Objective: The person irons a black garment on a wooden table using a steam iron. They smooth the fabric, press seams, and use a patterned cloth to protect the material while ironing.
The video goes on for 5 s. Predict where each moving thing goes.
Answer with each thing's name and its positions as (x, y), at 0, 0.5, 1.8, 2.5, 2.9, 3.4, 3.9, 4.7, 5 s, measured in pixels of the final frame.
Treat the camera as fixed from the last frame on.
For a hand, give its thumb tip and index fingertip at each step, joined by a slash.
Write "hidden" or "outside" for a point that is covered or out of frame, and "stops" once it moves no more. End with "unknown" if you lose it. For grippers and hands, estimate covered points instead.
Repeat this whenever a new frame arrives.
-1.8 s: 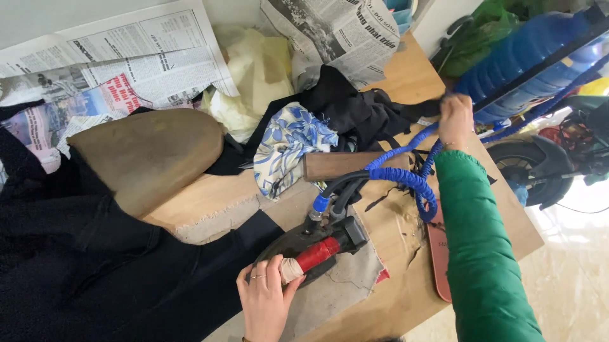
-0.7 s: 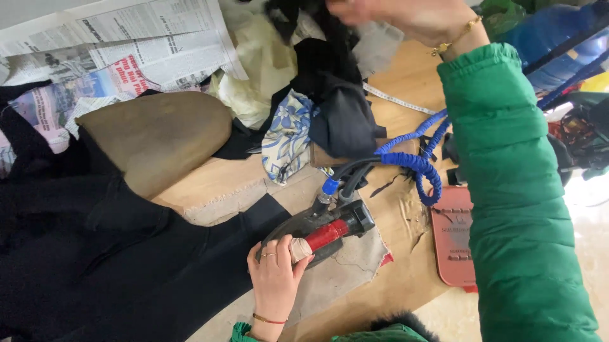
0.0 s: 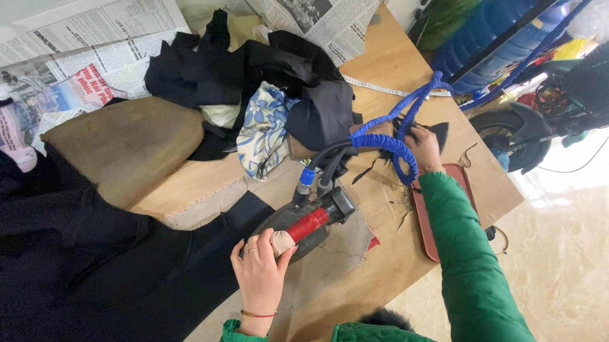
bunch of black fabric scraps: (419, 136) (410, 139) (422, 174) (419, 139) (428, 179) (474, 154) (416, 132) (452, 195) (292, 316)
left hand: (295, 247)/(271, 232) (294, 246)/(270, 231) (290, 242)/(266, 228) (292, 240)/(269, 226) (292, 238)/(269, 222) (294, 241)/(272, 222) (285, 254)/(265, 233) (319, 298)/(309, 267) (258, 308)/(293, 297)
right hand: (405, 136)/(410, 128) (382, 160)/(387, 142) (418, 184)/(423, 174) (423, 144)/(428, 136) (428, 191)/(429, 170) (471, 160)/(481, 156) (412, 145)/(419, 132) (440, 200)/(453, 189) (298, 327)/(281, 307)

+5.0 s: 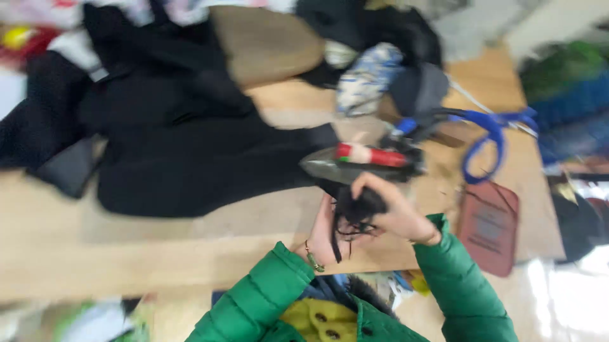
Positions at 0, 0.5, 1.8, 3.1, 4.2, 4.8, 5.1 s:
steam iron with red handle: (362, 161) (362, 161) (362, 161) (366, 162) (386, 183) (363, 161) (358, 166)
bunch of black fabric scraps: (356, 209) (179, 285) hidden hidden hidden hidden hidden
left hand: (331, 191)/(363, 195) (169, 283)/(170, 274) (99, 293)/(112, 289) (324, 209)/(313, 183) (319, 204)/(317, 183) (303, 208)/(293, 185) (270, 209)/(255, 190)
right hand: (356, 220)/(354, 195) (170, 324)/(135, 288) (197, 331)/(196, 292) (361, 165)/(364, 145) (383, 187)/(377, 161) (360, 163)/(358, 144) (351, 170)/(353, 154)

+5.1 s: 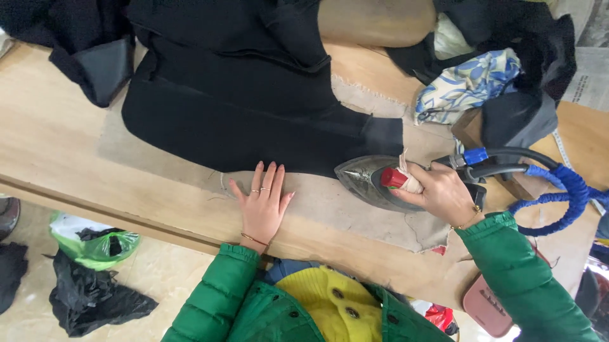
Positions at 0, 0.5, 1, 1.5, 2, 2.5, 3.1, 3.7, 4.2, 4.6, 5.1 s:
steam iron with red handle: (402, 183) (401, 185) (447, 195) (465, 197) (465, 194) (433, 198) (403, 195) (389, 197) (364, 192) (351, 189) (346, 189)
blue iron hose: (569, 185) (569, 185) (569, 185) (516, 202) outside (492, 53) (465, 52) stops
left hand: (291, 191)/(283, 167) (333, 200)/(329, 169) (418, 201)/(415, 171) (411, 199)/(409, 177) (415, 198)/(411, 175) (410, 203)/(408, 178) (386, 205)/(383, 173) (301, 198)/(291, 170) (300, 195)/(292, 175) (234, 176)/(238, 163) (243, 178)/(249, 173)
right hand: (395, 190)/(404, 172) (386, 195)/(401, 174) (438, 181)/(438, 175) (571, 197)/(571, 180) outside outside (404, 199)/(407, 175) (381, 195)/(383, 170) (356, 190)/(362, 171) (343, 185)/(352, 166) (344, 186)/(352, 166)

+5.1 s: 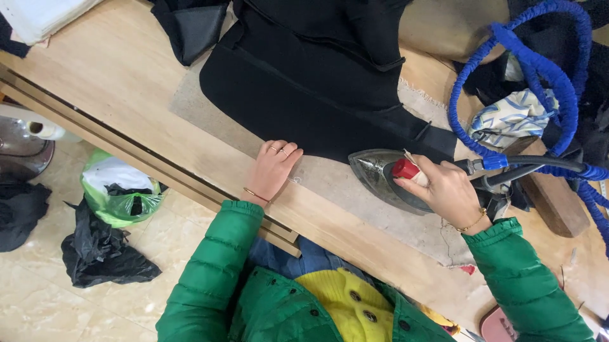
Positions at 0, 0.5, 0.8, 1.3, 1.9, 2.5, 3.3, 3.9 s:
steam iron with red handle: (411, 180) (410, 179) (384, 168) (378, 165) (365, 165) (351, 162) (346, 159) (346, 159)
black garment: (314, 68) (314, 68) (314, 68) (314, 68) (315, 66) (313, 66) (300, 57) (300, 57)
thin white string: (296, 177) (296, 177) (296, 177) (296, 177) (296, 177) (296, 177) (272, 159) (274, 160)
left hand: (295, 157)/(301, 153) (307, 164)/(321, 157) (303, 163)/(316, 156) (273, 156)/(285, 140) (289, 151)/(294, 145) (281, 145)/(281, 139) (282, 162)/(267, 155) (279, 166)/(275, 159)
right hand: (400, 180)/(410, 162) (398, 180)/(407, 161) (366, 169)/(374, 150) (361, 167)/(372, 151) (347, 167)/(357, 151) (332, 165)/(341, 147) (325, 161)/(336, 143) (325, 162)/(335, 142)

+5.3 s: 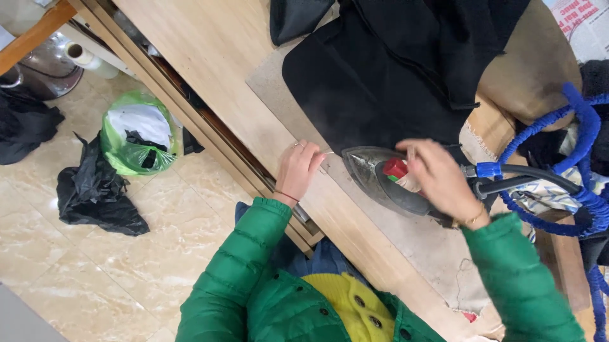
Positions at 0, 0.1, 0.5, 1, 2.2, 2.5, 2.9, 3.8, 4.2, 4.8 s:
steam iron with red handle: (404, 182) (404, 182) (404, 182) (404, 182) (404, 182) (405, 181) (395, 178) (392, 171) (383, 161) (371, 150)
left hand: (325, 156)/(317, 154) (324, 155)/(316, 153) (325, 153)/(314, 154) (322, 154)/(313, 160) (323, 161)/(320, 159) (322, 166)/(333, 155) (324, 168)/(315, 167) (320, 175)/(311, 177) stops
right hand: (407, 157)/(398, 146) (401, 131)/(398, 118) (371, 110)/(376, 99) (376, 103)/(380, 100) (383, 102)/(387, 93) (399, 184)/(399, 155) (387, 186)/(392, 153) (380, 173)/(392, 152) (367, 160)/(384, 144) (353, 143)/(372, 133)

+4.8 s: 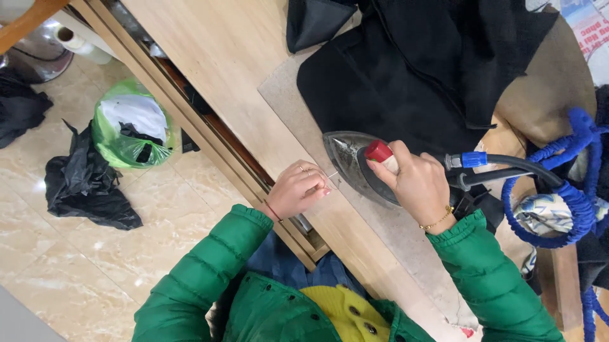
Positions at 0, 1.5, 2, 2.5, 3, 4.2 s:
steam iron with red handle: (385, 168) (383, 170) (382, 169) (385, 166) (385, 165) (357, 141)
thin white string: (333, 176) (312, 118) (313, 127) (312, 150) (311, 162) (314, 161)
left hand: (329, 189)/(318, 191) (301, 108)/(309, 79) (311, 118)/(305, 116) (293, 154)/(289, 157) (309, 137)/(321, 110) (307, 166)/(301, 154)
right hand: (371, 164)/(391, 154) (370, 166)/(385, 151) (369, 169)/(385, 152) (372, 163)/(387, 147) (371, 162)/(387, 147) (340, 131)/(360, 118)

